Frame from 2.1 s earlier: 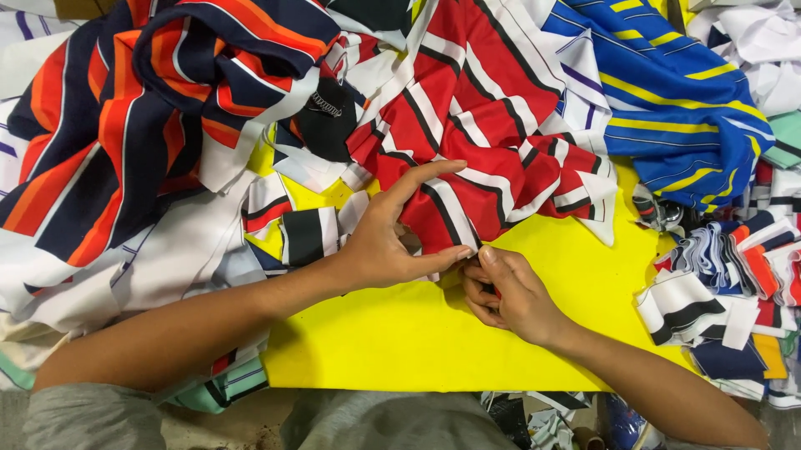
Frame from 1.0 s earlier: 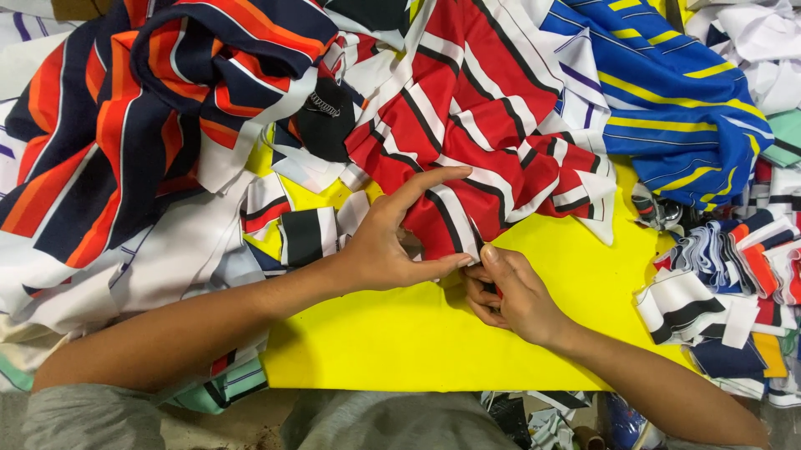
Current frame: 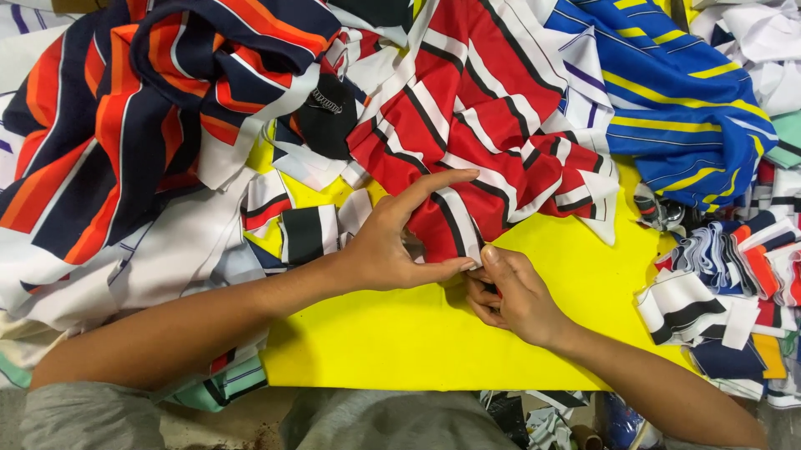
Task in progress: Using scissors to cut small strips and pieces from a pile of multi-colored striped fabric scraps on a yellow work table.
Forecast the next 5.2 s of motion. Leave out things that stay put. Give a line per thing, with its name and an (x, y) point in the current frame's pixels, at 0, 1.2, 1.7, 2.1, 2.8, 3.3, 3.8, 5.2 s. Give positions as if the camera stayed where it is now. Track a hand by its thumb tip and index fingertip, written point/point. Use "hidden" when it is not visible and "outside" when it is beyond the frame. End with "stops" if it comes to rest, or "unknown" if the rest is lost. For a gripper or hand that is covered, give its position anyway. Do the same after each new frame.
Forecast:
red-handled thread scissors: (488, 267) (487, 267) (488, 267) (489, 267) (487, 268) (488, 268) (487, 268) (547, 214)
left hand: (468, 267)/(475, 174) (470, 272)/(485, 178) (472, 277)/(488, 182) (472, 277)/(488, 181) (469, 281)/(486, 188) (466, 288)/(487, 192) (469, 290)/(490, 190) (452, 239)/(465, 156)
right hand: (491, 246)/(483, 294) (493, 249)/(479, 299) (493, 246)/(479, 301) (494, 246)/(479, 300) (495, 248)/(475, 299) (494, 249)/(472, 297) (496, 246)/(470, 296) (493, 219)/(530, 225)

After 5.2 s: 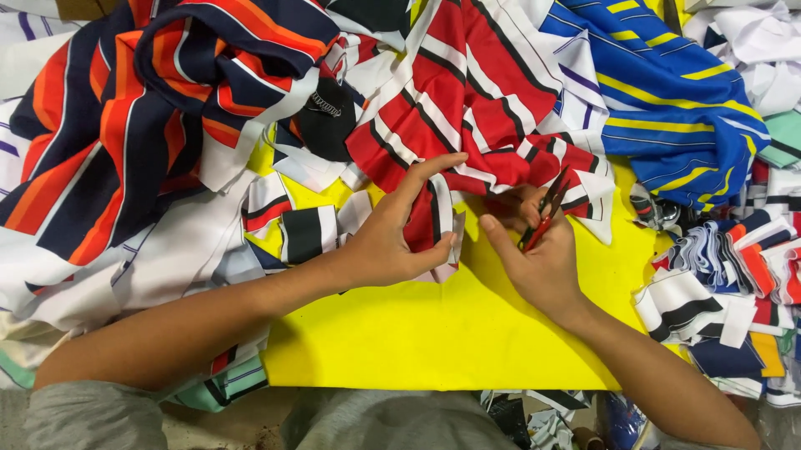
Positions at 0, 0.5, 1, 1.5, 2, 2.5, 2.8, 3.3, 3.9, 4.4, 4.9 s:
red-handled thread scissors: (544, 212) (565, 231) (583, 212) (607, 202) (574, 212) (568, 209) (498, 253) (486, 262) stops
left hand: (451, 238)/(463, 156) (460, 240)/(473, 162) (443, 193)/(450, 149) (435, 227)/(468, 181) (437, 200)/(447, 184) (448, 212)/(468, 191) (452, 211)/(463, 178) (461, 223)/(469, 183) (465, 239)/(472, 196) stops
right hand: (491, 218)/(528, 224) (492, 216)/(535, 226) (521, 196)/(543, 216) (554, 184)/(574, 214) (519, 202)/(540, 228) (542, 215)/(539, 227) (510, 237)/(485, 269) (498, 243)/(480, 286) (501, 243)/(484, 286) (497, 246)/(484, 289) (496, 248)/(484, 294)

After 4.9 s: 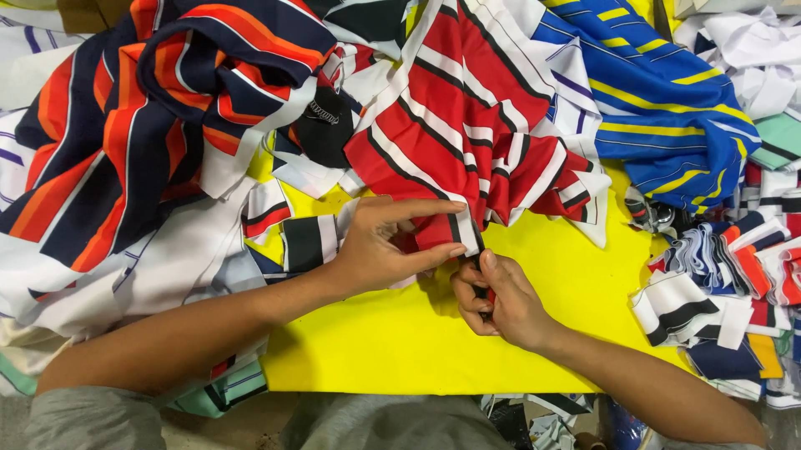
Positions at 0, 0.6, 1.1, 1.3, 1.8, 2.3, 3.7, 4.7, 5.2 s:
red-handled thread scissors: (484, 266) (484, 265) (484, 266) (486, 265) (487, 265) (488, 263) (495, 256) (586, 204) (561, 215)
left hand: (461, 247)/(468, 202) (462, 249)/(467, 204) (463, 253)/(469, 208) (467, 258)/(473, 214) (465, 258)/(474, 217) (465, 260)/(476, 221) (468, 248)/(473, 192) (449, 242)/(471, 212) (458, 229)/(465, 187)
right hand: (490, 251)/(480, 296) (490, 251)/(483, 301) (488, 250)/(483, 303) (491, 251)/(484, 301) (494, 251)/(483, 303) (495, 248)/(484, 303) (510, 247)/(486, 286) (535, 192)/(563, 215) (516, 219)/(543, 234)

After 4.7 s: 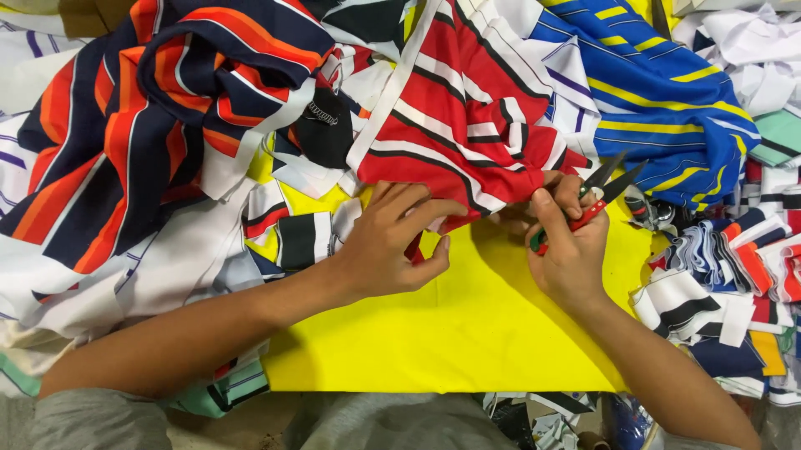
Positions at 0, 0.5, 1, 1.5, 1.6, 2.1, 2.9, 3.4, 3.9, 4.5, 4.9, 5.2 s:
red-handled thread scissors: (586, 204) (561, 215) (541, 208) (478, 245) stops
left hand: (449, 242)/(471, 212) (457, 229)/(464, 187) (438, 200)/(445, 180) (446, 222)/(458, 185) (450, 226)/(461, 190) (449, 239)/(462, 199) (455, 248)/(468, 202) (455, 249)/(468, 201) (456, 254)/(469, 204) (455, 254)/(470, 208) (457, 255)/(472, 203) (457, 255)/(473, 201)
right hand: (535, 192)/(562, 215) (516, 219)/(543, 234) (526, 218)/(522, 239) (477, 246)/(478, 276) (481, 249)/(476, 278) (487, 239)/(491, 287) (479, 238)/(491, 285) (478, 240)/(488, 287) stops

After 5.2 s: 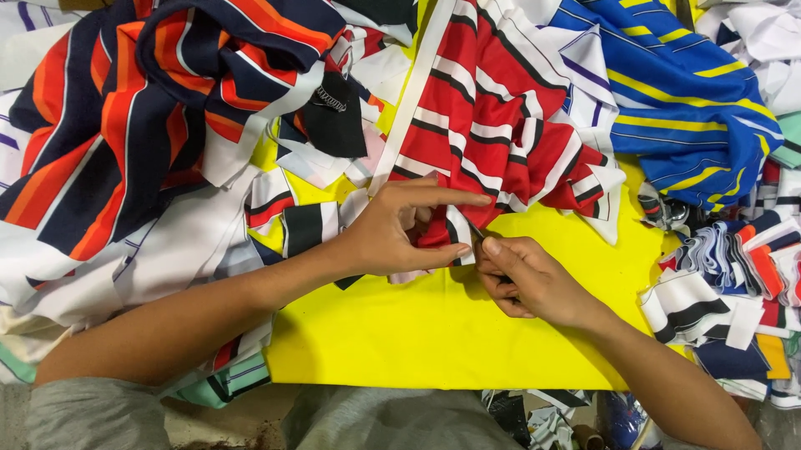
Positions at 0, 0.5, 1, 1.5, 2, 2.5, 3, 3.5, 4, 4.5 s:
red fabric with white and black stripes: (491, 130) (493, 131) (491, 130) (491, 131) (490, 132) (492, 132) (497, 137) (499, 136) (499, 134) (508, 131)
red-handled thread scissors: (486, 245) (486, 245) (486, 245) (486, 245) (487, 244) (525, 229) (532, 227) (538, 218) (538, 198) (551, 207)
left hand: (468, 253)/(487, 197) (469, 255)/(490, 190) (467, 253)/(486, 189) (466, 257)/(485, 193) (468, 252)/(488, 177) (459, 212)/(482, 163) (474, 234)/(487, 203) (484, 253)/(487, 161) (442, 199)/(461, 160) (438, 188)/(447, 159)
right hand: (488, 237)/(493, 286) (487, 237)/(493, 287) (488, 237)/(496, 285) (486, 236)/(488, 287) (495, 236)/(492, 280) (480, 236)/(479, 224) (486, 227)/(492, 211) (501, 211)/(498, 202) (528, 192)/(519, 175) (525, 188)/(520, 194)

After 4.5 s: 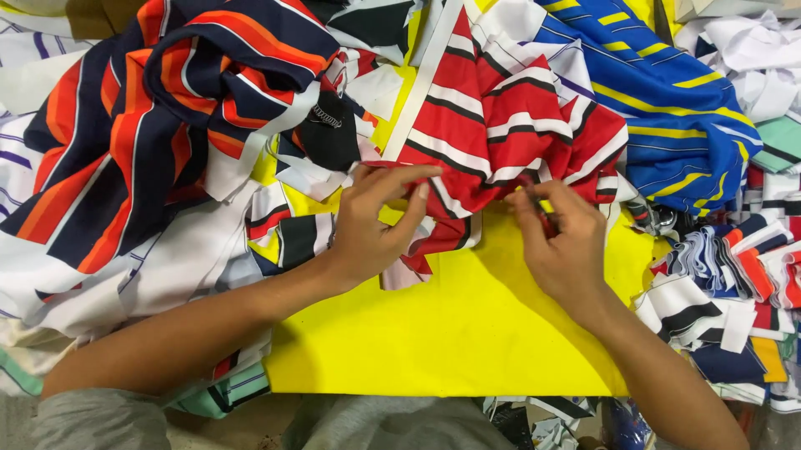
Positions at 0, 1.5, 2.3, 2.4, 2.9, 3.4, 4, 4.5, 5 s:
red-handled thread scissors: (541, 212) (493, 251) (485, 253) stops
left hand: (431, 196)/(438, 168) (446, 208)/(445, 161) (453, 225)/(452, 168) (453, 228)/(451, 167) (450, 229)/(448, 166) stops
right hand: (515, 194)/(511, 200) (502, 228)/(479, 270) (489, 234)/(465, 265) (489, 236)/(465, 265) (483, 235)/(459, 264) (482, 231)/(489, 280) (483, 237)/(481, 279) stops

